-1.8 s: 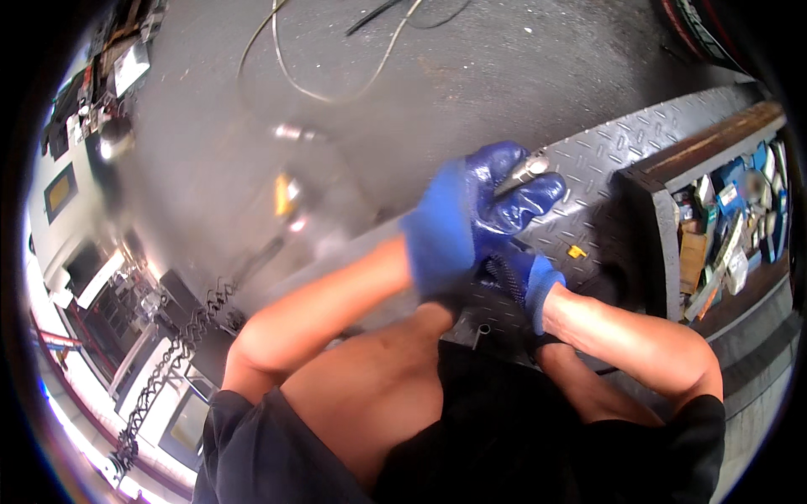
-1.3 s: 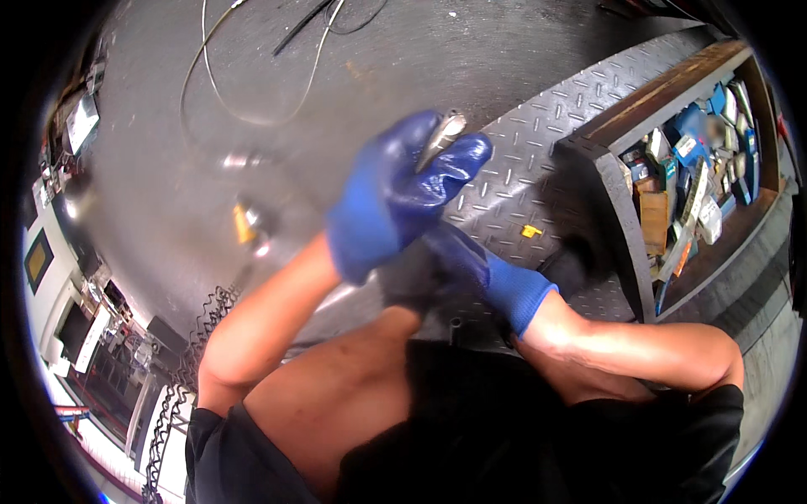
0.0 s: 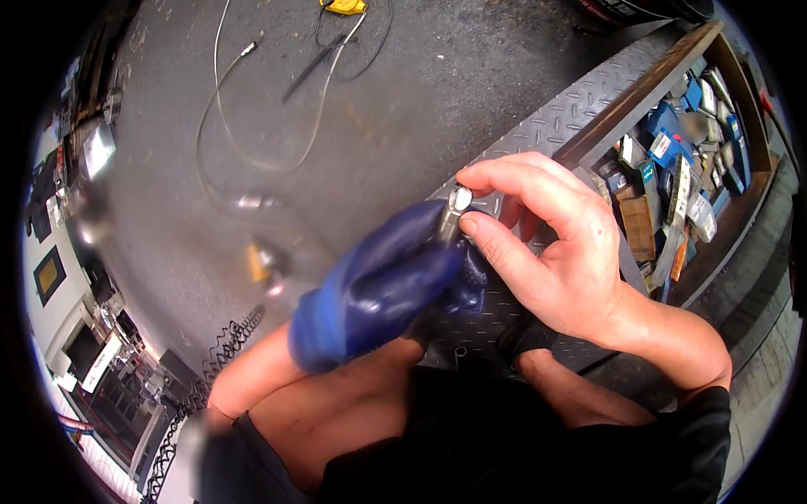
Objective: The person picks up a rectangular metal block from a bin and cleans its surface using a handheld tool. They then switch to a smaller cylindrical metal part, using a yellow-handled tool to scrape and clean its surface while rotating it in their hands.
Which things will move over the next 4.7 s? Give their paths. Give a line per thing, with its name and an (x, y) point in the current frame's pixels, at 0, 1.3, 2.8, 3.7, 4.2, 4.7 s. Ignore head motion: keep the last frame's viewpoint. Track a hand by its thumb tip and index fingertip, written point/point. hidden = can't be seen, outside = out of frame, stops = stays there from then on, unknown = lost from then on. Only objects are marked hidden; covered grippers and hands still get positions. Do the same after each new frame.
cylindrical metal tool bar: (449, 224) (450, 227) (450, 230) (424, 216) stops
left hand: (444, 259)/(459, 221) (447, 273)/(454, 211) (455, 277)/(460, 212) (445, 242)/(456, 209) stops
right hand: (479, 222)/(469, 179) (477, 233)/(474, 189) (473, 225)/(470, 205) (481, 233)/(466, 215) (495, 218)/(479, 192) (498, 202)/(475, 177)

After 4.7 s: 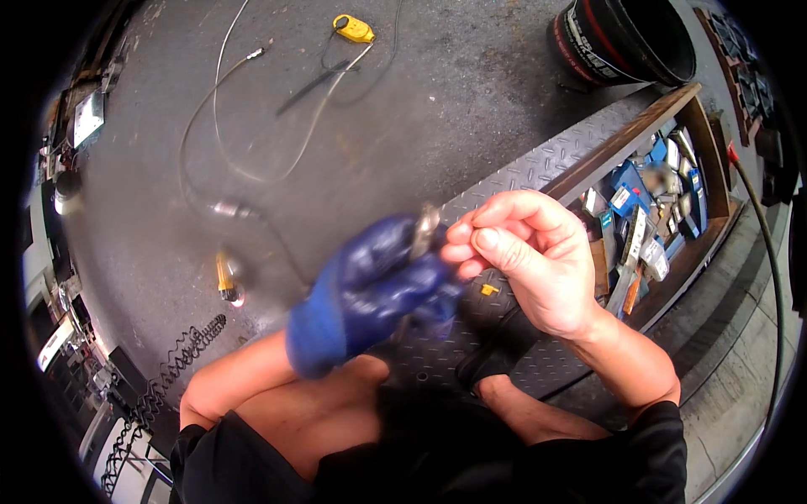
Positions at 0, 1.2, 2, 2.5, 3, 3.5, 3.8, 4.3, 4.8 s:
cylindrical metal tool bar: (422, 238) (424, 239) (427, 240) (428, 240) (426, 238) (427, 237) (430, 237) (439, 250) (441, 251)
left hand: (437, 261)/(451, 236) (438, 265)/(452, 241) (443, 266)/(454, 247) (442, 266)/(455, 245) (441, 262)/(452, 243) (441, 262)/(451, 243) (444, 264)/(454, 241) (448, 289)/(457, 256) (452, 288)/(461, 258)
right hand: (487, 234)/(472, 213) (485, 242)/(466, 230) (494, 259)/(481, 235) (479, 260)/(463, 237) (477, 250)/(464, 233) unknown

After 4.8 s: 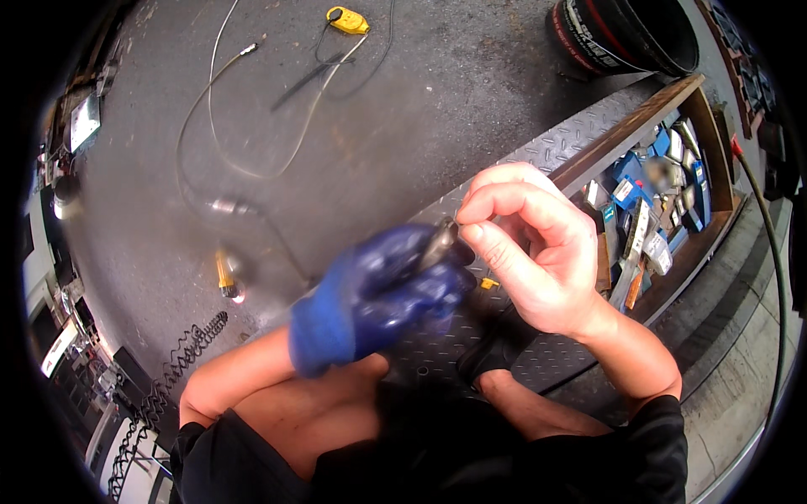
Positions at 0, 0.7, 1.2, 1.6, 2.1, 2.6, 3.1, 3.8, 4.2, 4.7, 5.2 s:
left hand: (448, 287)/(458, 255) (444, 292)/(457, 253) (445, 274)/(451, 242) (434, 280)/(444, 238) (430, 274)/(450, 226) (433, 272)/(448, 230) (431, 273)/(448, 232) (432, 273)/(445, 220) (431, 273)/(445, 220) (440, 282)/(446, 236) (442, 278)/(446, 240)
right hand: (475, 232)/(468, 216) (463, 242)/(450, 218) (465, 243)/(467, 232) (466, 242)/(466, 235) (467, 244)/(468, 237) (469, 248)/(464, 241) (468, 247)/(464, 237) (463, 245)/(461, 232) (462, 244)/(459, 230) (463, 239)/(460, 227) (464, 237)/(458, 219)

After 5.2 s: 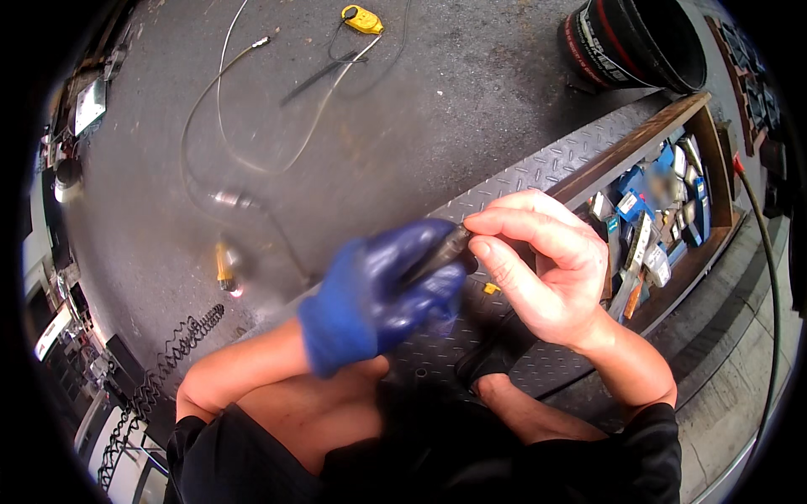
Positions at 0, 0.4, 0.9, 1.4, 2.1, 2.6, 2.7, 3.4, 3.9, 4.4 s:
cylindrical metal tool bar: (445, 252) (445, 251) (446, 248) (442, 241) (424, 228) (421, 232) (424, 230) (425, 225) (432, 231) (431, 231)
small yellow-handled key tool: (490, 289) (490, 289) (490, 289) (490, 289) (490, 289) (490, 289) (495, 286) (506, 296) (484, 286) (498, 282)
left hand: (454, 280)/(458, 244) (447, 280)/(458, 234) (447, 275)/(458, 232) (455, 268)/(474, 248) (441, 249)/(455, 228) (441, 234)/(447, 228) (442, 234)/(451, 227) (444, 233)/(450, 226) (452, 238)/(457, 233) (444, 247)/(453, 235)
right hand: (480, 241)/(475, 223) (483, 241)/(477, 225) (484, 241)/(478, 221) (509, 211)/(503, 187) (511, 252)/(505, 238) (495, 299)/(502, 289) (491, 298)/(499, 286) (499, 308)/(496, 296) (480, 308)/(476, 298) (486, 307)/(484, 290)

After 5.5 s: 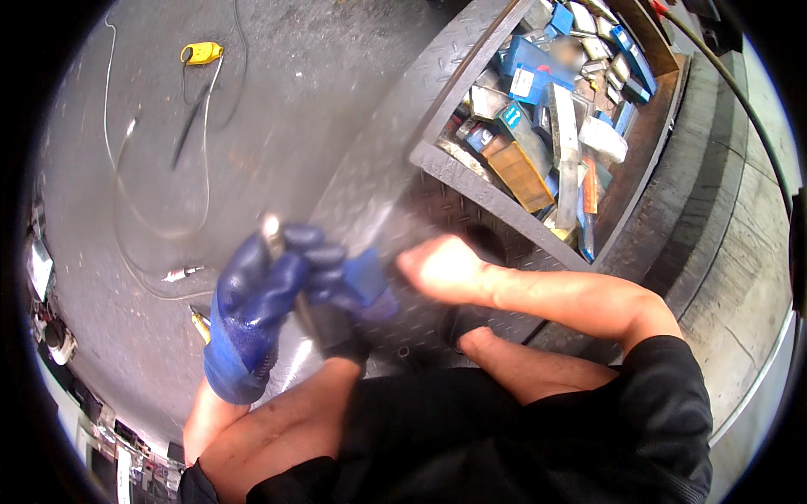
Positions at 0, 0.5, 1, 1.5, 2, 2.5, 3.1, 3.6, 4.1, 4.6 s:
cylindrical metal tool bar: (277, 252) (286, 252) (312, 261) (331, 267) (339, 264) stops
left hand: (291, 253)/(311, 233) (302, 257)/(322, 237) (329, 284)/(348, 248) (342, 311)/(359, 272) (352, 306)/(360, 279) (358, 306)/(369, 268) (360, 310)/(372, 264) (359, 305)/(360, 263) (362, 306)/(363, 256) (353, 298)/(352, 252)
right hand: (412, 270)/(419, 266) (394, 271)/(402, 263) (360, 239)/(358, 230) (330, 233)/(324, 224) (341, 238)/(339, 234) (344, 241)/(343, 235) (343, 244)/(336, 238) (340, 248)/(328, 233) stops

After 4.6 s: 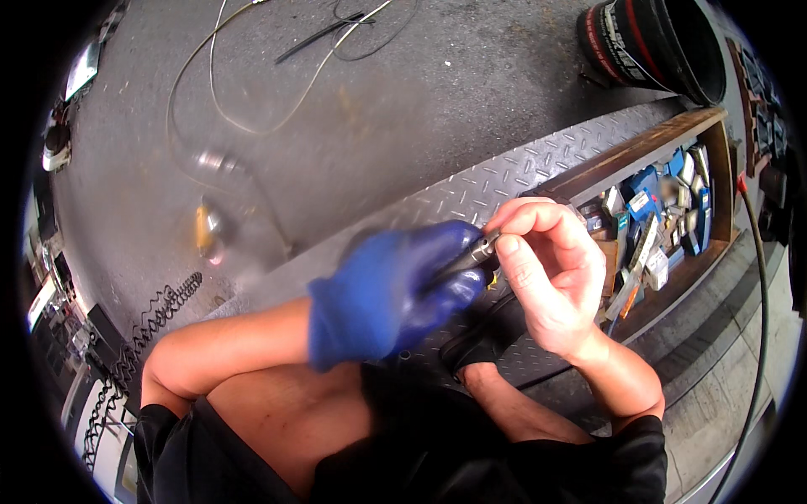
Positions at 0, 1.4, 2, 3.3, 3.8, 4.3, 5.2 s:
cylindrical metal tool bar: (468, 258) (440, 234) (469, 256) (510, 329) stops
small yellow-handled key tool: (493, 280) (482, 281) (584, 296) (572, 309) (572, 303) stops
left hand: (468, 293)/(479, 253) (463, 246)/(468, 230) (488, 269)/(494, 251) (518, 352)/(529, 302) (522, 360)/(533, 302) (521, 362)/(532, 297) (520, 351)/(527, 299)
right hand: (503, 247)/(502, 230) (485, 286)/(495, 285) (589, 312)/(601, 300) (600, 328)/(632, 309) (601, 319)/(630, 303) (599, 319)/(628, 303) (595, 324)/(623, 307)

